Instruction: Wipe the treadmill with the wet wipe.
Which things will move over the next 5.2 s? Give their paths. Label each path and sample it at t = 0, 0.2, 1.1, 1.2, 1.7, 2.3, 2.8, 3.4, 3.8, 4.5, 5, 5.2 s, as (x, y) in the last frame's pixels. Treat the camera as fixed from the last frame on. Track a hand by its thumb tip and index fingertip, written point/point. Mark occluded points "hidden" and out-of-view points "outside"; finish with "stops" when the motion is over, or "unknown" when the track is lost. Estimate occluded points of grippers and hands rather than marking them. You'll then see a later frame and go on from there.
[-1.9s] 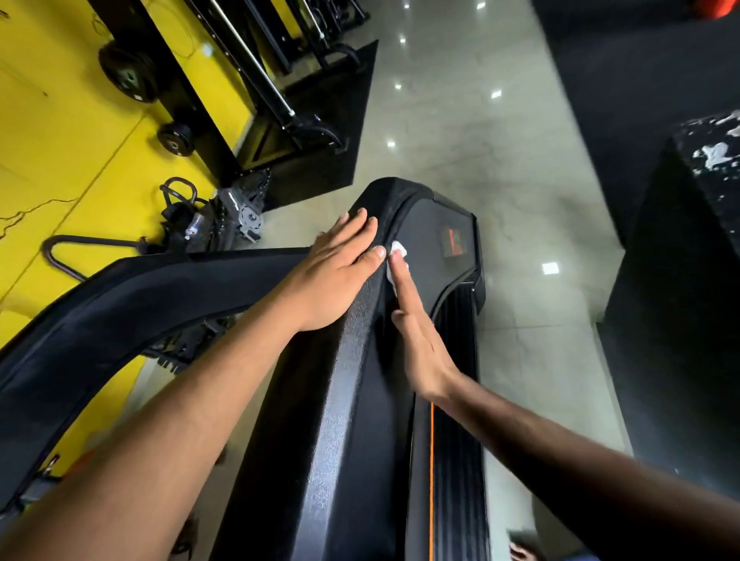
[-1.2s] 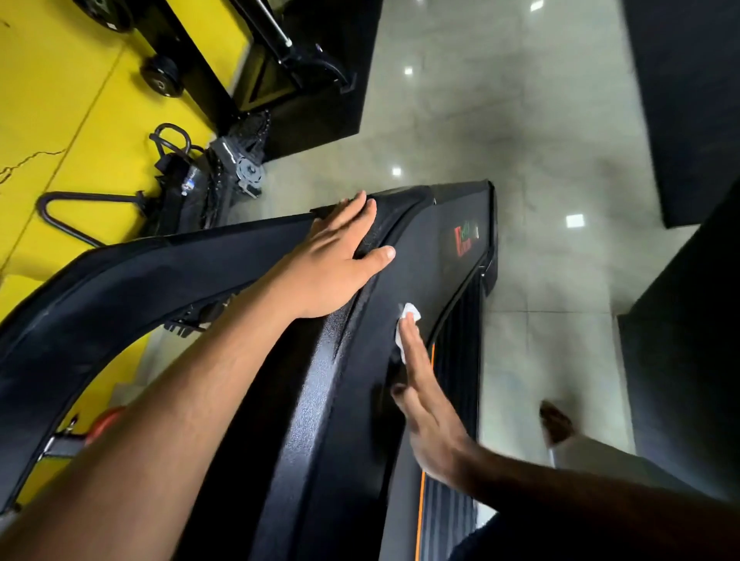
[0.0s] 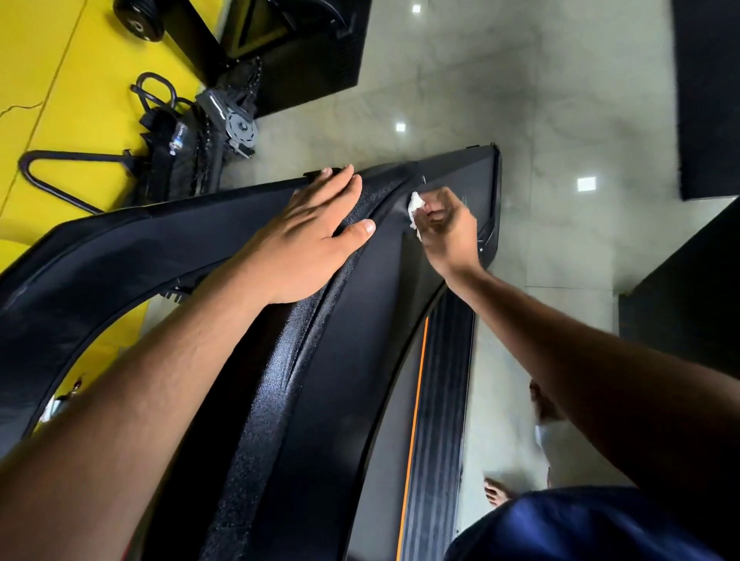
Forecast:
crumpled white wet wipe: (415, 208) (400, 274) (422, 186) (404, 203) (369, 255) (421, 304) (299, 550) (407, 277) (433, 194) (416, 95) (396, 42) (377, 66)
left hand: (367, 219)/(359, 171) (368, 220)/(359, 170) (353, 199)/(355, 174) (352, 196)/(356, 174) (354, 205)/(356, 178) (355, 224)/(348, 184) (311, 373)/(290, 294) (368, 244)/(341, 178) (398, 183)/(374, 140) (382, 86)/(381, 117) (370, 128)/(336, 173) (344, 180)/(307, 213)
right hand: (416, 210)/(415, 207) (401, 278)/(396, 273) (418, 182)/(418, 191) (402, 203)/(400, 205) (379, 250)/(382, 245) (420, 302)/(424, 314) (306, 538)/(306, 542) (410, 270)/(413, 278) (434, 183)/(437, 192) (418, 90)/(414, 86) (396, 35)/(393, 42) (372, 56)/(375, 73)

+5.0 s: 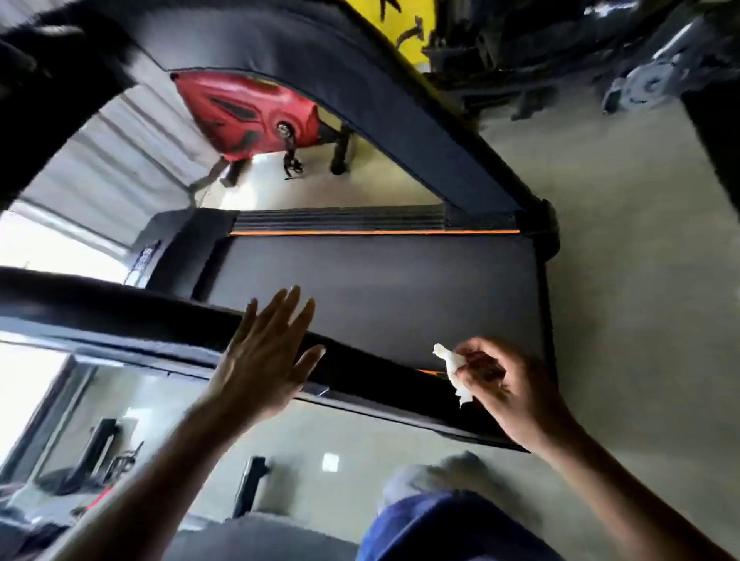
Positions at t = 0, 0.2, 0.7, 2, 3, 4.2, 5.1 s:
crumpled white wet wipe: (454, 370) (403, 350) (334, 348) (236, 286) hidden (176, 350) (325, 338)
left hand: (322, 346)/(306, 306) (250, 329)/(221, 298) (219, 313)/(197, 297) (136, 346)/(83, 387) (359, 404)/(346, 420) (333, 407)/(322, 405) (297, 394)/(295, 376)
right hand: (462, 371)/(458, 365) (407, 346)/(405, 345) (335, 345)/(333, 344) (242, 276)/(234, 281) (276, 360)/(284, 363) (180, 323)/(163, 352) (327, 332)/(327, 340)

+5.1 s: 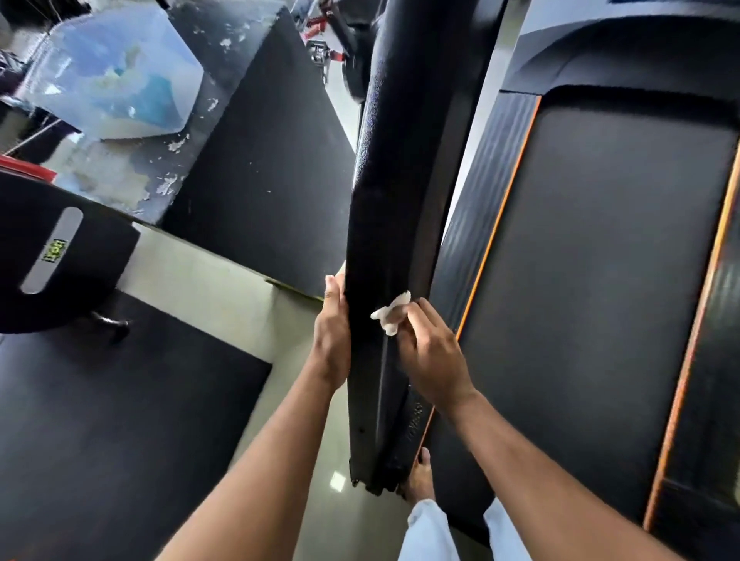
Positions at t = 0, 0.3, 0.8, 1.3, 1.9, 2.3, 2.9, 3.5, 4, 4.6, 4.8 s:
crumpled white wet wipe: (392, 313) (424, 165) (432, 105) (453, 17) (347, 186) (357, 163) outside outside outside hidden hidden
left hand: (338, 279)/(373, 270) (344, 218)/(351, 196) (368, 118)/(360, 80) (379, 131)/(360, 82) (371, 249)/(341, 222) (374, 249)/(335, 229) (455, 26)/(360, 12) (438, 69)/(405, 13) (440, 84)/(409, 17) outside outside
right hand: (400, 316)/(387, 316) (432, 181)/(430, 177) (443, 104)/(439, 100) (462, 15)/(457, 13) (369, 177)/(360, 182) (372, 142)/(359, 146) outside outside outside outside outside

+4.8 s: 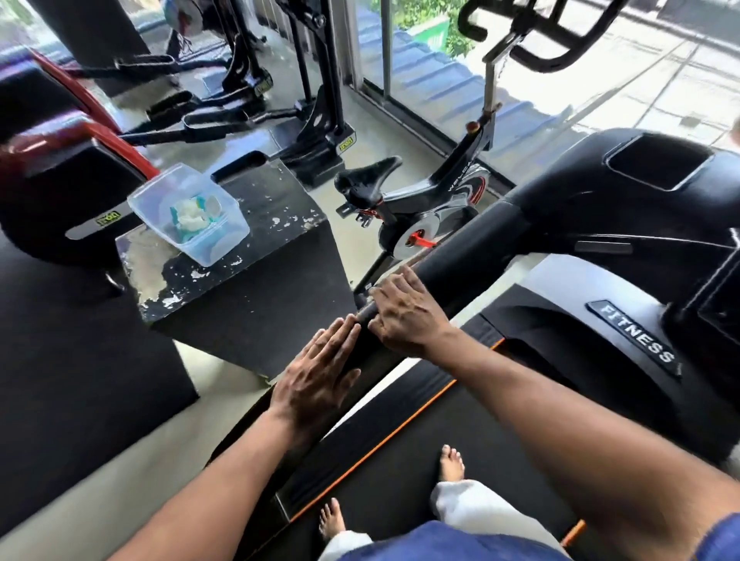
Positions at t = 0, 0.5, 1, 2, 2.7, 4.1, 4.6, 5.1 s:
crumpled white wet wipe: hidden hidden hidden (523, 214) (475, 271) (386, 344) (396, 313) (324, 344)
left hand: (357, 366)/(352, 324) (413, 331)/(392, 279) (411, 330)/(388, 280) (402, 324)/(399, 284) (357, 353)/(361, 312) (306, 391)/(310, 350) (277, 426)/(285, 384) (269, 429)/(281, 389)
right hand: (377, 320)/(382, 301) (456, 239)/(463, 233) (476, 215)/(481, 216) (522, 237)/(507, 229) (483, 283)/(477, 271) (389, 353)/(385, 345) (406, 315)/(399, 309) (333, 341)/(339, 343)

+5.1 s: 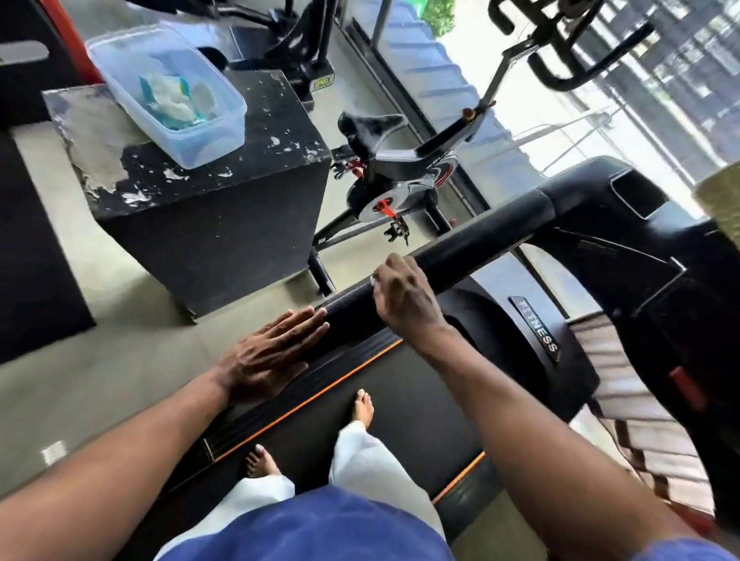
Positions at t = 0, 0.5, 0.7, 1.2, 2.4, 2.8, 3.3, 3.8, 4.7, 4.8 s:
crumpled white wet wipe: (375, 281) (457, 223) (406, 263) (488, 321) (516, 254) (539, 234) (474, 273) (477, 277) (465, 285) (444, 301)
left hand: (304, 356)/(318, 318) (303, 356)/(319, 316) (306, 357)/(321, 316) (472, 282)/(486, 247) (501, 249)/(519, 219) (501, 249)/(520, 218) (502, 250)/(520, 219) (501, 244)/(520, 220) stops
right hand: (387, 280)/(389, 283) (466, 230)/(454, 232) (423, 266)/(416, 265) (500, 317)/(492, 318) (495, 267)/(511, 251) (540, 233)/(537, 232) (481, 270)/(480, 265) (481, 272)/(479, 272) (467, 286)/(468, 277) (448, 296)/(447, 289)

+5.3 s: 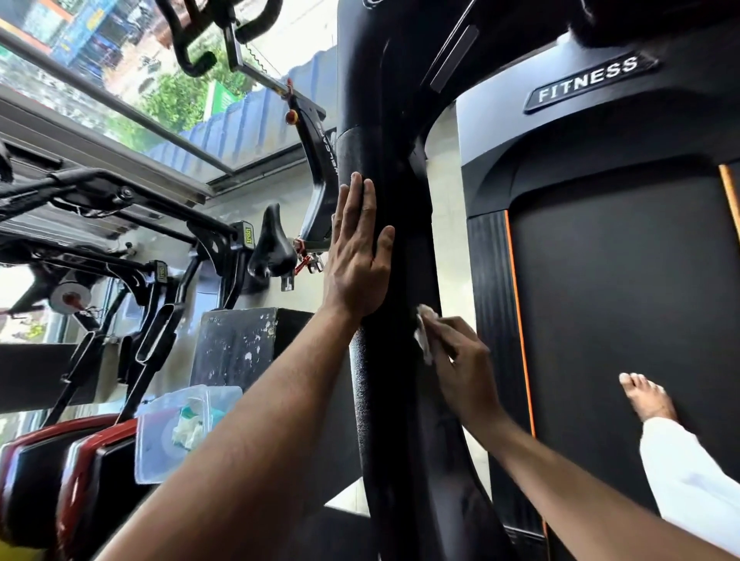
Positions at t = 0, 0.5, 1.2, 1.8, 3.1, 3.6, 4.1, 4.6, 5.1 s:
crumpled white wet wipe: (424, 332) (407, 318) (426, 387) (428, 416) (437, 478) (443, 440) (449, 426) (465, 445) (474, 532)
left hand: (384, 228)/(364, 183) (386, 229)/(363, 183) (387, 231)/(359, 187) (400, 353)/(362, 307) (403, 444)/(371, 397) (406, 440)/(371, 394) (405, 439)/(371, 396) (405, 438)/(371, 394) (421, 513)/(384, 474)
right hand: (427, 329)/(419, 316) (415, 309)/(411, 294) (427, 377)/(423, 372) (432, 412)/(427, 397) (436, 469)/(436, 467) (438, 434)/(440, 432) (448, 415)/(452, 415) (461, 442)/(463, 442) (470, 521)/(472, 525)

